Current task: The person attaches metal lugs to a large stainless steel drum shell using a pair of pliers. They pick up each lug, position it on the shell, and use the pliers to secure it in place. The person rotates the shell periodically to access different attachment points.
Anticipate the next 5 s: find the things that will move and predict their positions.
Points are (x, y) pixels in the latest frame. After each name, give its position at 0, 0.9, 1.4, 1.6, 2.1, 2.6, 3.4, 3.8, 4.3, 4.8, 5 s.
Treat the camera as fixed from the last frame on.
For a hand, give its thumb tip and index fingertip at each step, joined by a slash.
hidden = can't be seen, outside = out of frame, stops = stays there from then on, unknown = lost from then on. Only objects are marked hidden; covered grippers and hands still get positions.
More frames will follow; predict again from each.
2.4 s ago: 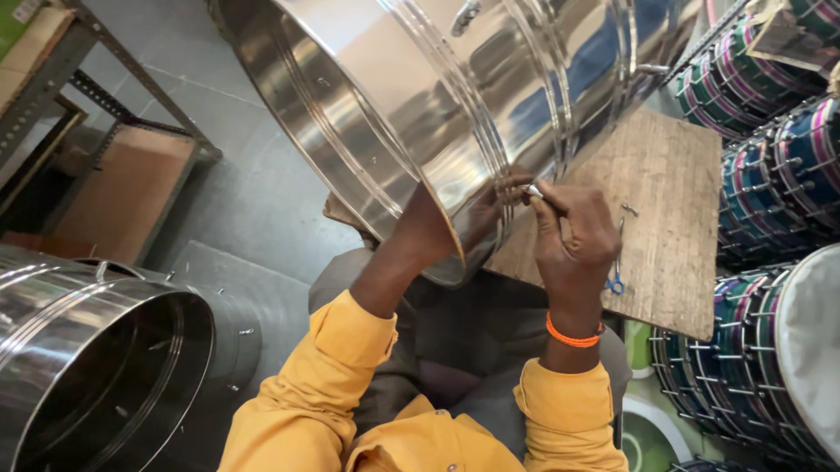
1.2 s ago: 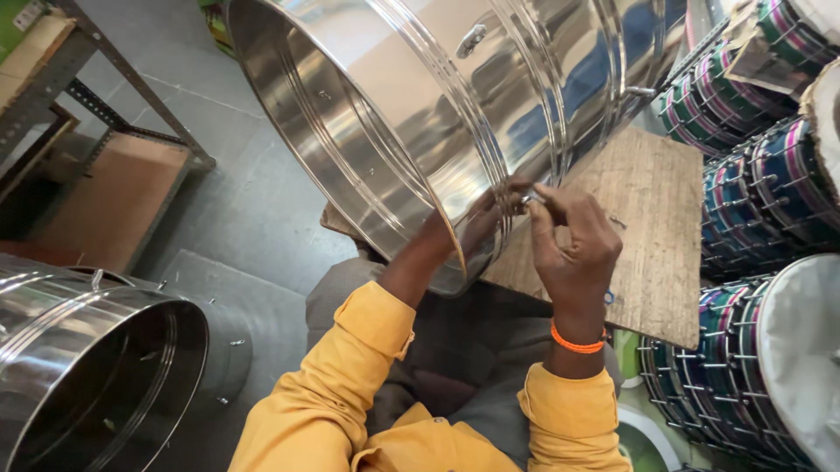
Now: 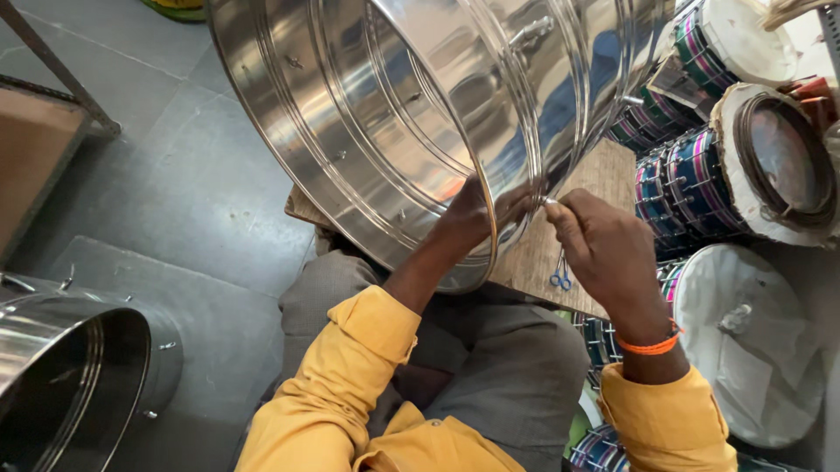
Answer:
large stainless steel drum shell: (440, 105) (438, 112) (438, 118) (440, 117) (439, 117) (448, 117) (458, 96) (484, 77) (564, 64) (518, 53) (507, 37)
chrome drum lug: (547, 202) (543, 205) (544, 209) (548, 204) (562, 197) (588, 194) (707, 26) stops
left hand: (533, 205)/(540, 182) (536, 203)/(548, 180) (526, 200)/(543, 185) (529, 200)/(543, 185) (526, 201)/(542, 183) (542, 192)/(548, 195) (490, 273)/(471, 253) (500, 273)/(494, 237) (540, 273)/(565, 238) (537, 225)/(526, 218) (518, 194)/(508, 181)
right hand: (554, 204)/(560, 219) (548, 207)/(563, 207) (553, 210)/(568, 209) (556, 202)/(554, 228) (554, 202)/(557, 219) (566, 198)/(556, 230) (564, 219)/(543, 238) (528, 239)/(522, 243) (507, 257)/(509, 254) stops

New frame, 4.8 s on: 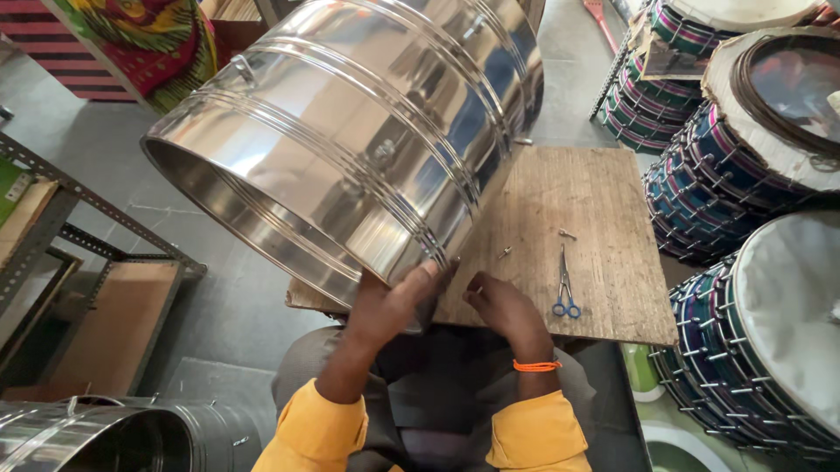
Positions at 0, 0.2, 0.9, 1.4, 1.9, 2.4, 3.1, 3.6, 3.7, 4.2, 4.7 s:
large stainless steel drum shell: (354, 144) (338, 139) (329, 143) (346, 152) (339, 148) (348, 160) (346, 177) (350, 159) (351, 154) (353, 156) (337, 155)
left hand: (429, 266)/(429, 260) (400, 246)/(400, 236) (433, 279)/(426, 257) (447, 314)/(452, 270) (423, 286)/(430, 270) (431, 269)/(436, 244) (424, 264)/(427, 229) (438, 265)/(416, 236) (439, 267)/(418, 239) (440, 268)/(419, 230) (438, 274)/(429, 241)
right hand: (467, 294)/(475, 290) (469, 295)/(476, 292) (472, 297)/(478, 293) (464, 303)/(466, 294) (431, 312)/(433, 299) (458, 272)/(463, 256) (464, 287)/(466, 280) (451, 298)/(454, 289) (450, 299)/(454, 291) (449, 298)/(442, 294) (453, 295)/(450, 288)

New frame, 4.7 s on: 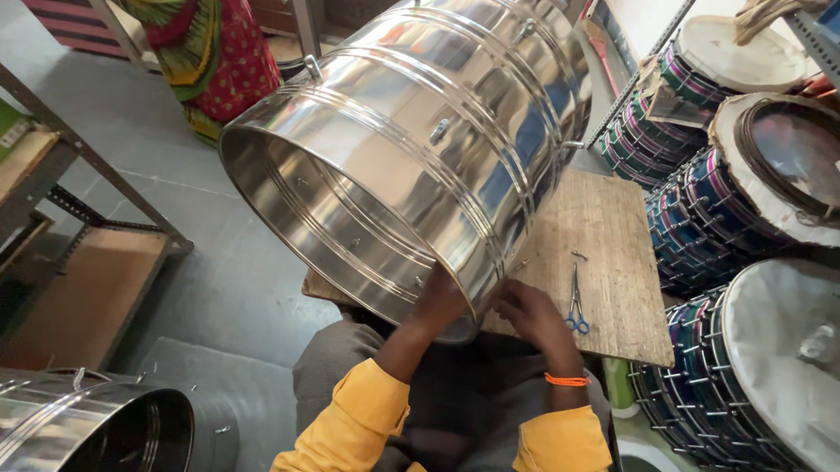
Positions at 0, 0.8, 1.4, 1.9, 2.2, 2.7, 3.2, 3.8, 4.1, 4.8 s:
large stainless steel drum shell: (413, 157) (395, 145) (452, 192) (454, 195) (446, 194) (393, 178) (446, 219) stops
chrome drum lug: (579, 256) (579, 256) (579, 256) (579, 256) (579, 256) (559, 254) (626, 266) (576, 351) (570, 349) (560, 339)
left hand: (493, 285)/(487, 252) (420, 272)/(424, 248) (406, 272)/(406, 253) (405, 269)/(402, 250) (404, 270)/(401, 251) (408, 272)/(403, 253) (351, 225)/(352, 216) (564, 385)/(559, 342) (561, 362)/(559, 343) (549, 351)/(552, 333)
right hand: (498, 306)/(494, 300) (676, 370)/(681, 366) (681, 417)/(686, 418) (604, 333)/(611, 314) (585, 278)/(586, 266) (569, 255)/(566, 254) (623, 270)/(631, 255) (577, 354)/(575, 344) (575, 347)/(573, 335) (564, 341)/(563, 322)

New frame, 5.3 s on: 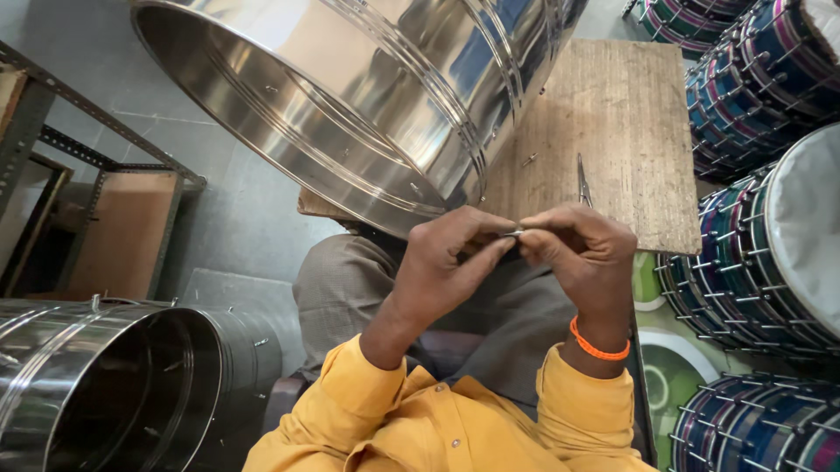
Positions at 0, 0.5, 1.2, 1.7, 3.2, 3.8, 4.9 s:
large stainless steel drum shell: (374, 72) (374, 72) (353, 77) (362, 73) (371, 48) (381, 45) (377, 42)
chrome drum lug: (514, 233) (593, 181) (533, 112) (517, 133) (493, 137) stops
left hand: (505, 242)/(506, 225) (444, 232)/(455, 218) (379, 143)/(374, 128) (466, 154)/(469, 141) (483, 149)/(490, 131) (480, 156)/(490, 144) (469, 167)/(481, 143)
right hand: (527, 232)/(531, 223) (605, 185)/(605, 172) (548, 115)/(547, 104) (522, 146)/(526, 129) (501, 147)/(505, 129) stops

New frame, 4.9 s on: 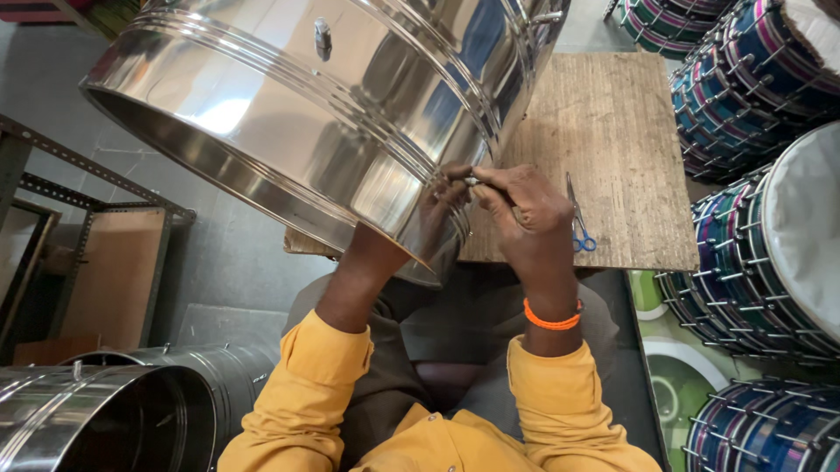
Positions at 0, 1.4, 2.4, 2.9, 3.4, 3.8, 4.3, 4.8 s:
large stainless steel drum shell: (341, 98) (353, 101) (354, 96) (347, 97) (354, 88) stops
left hand: (453, 203)/(463, 177) (459, 199)/(469, 173) (444, 208)/(446, 180) (449, 200)/(452, 177) (449, 199)/(453, 180) (438, 205)/(444, 186) (455, 187)/(462, 174) (464, 187)/(468, 173)

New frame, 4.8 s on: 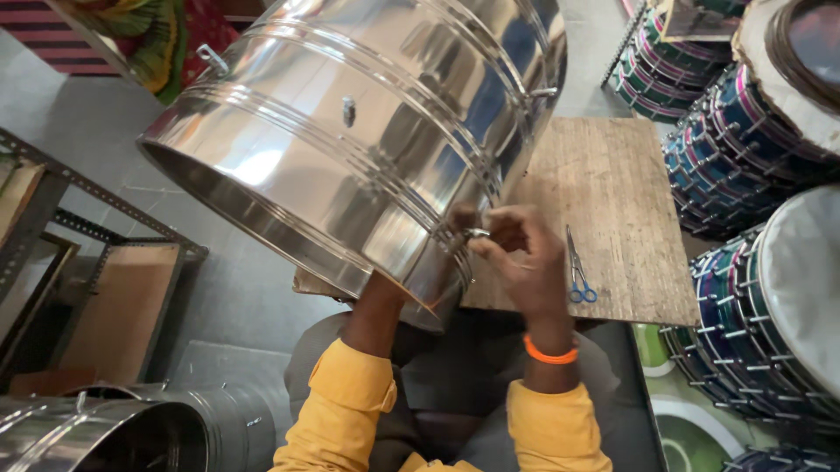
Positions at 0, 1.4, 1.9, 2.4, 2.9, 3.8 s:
large stainless steel drum shell: (367, 142) (365, 136) (384, 133) (373, 141) (364, 136) (360, 147)
chrome drum lug: (478, 233) (477, 231) (485, 232) (481, 240) (478, 235) (495, 230)

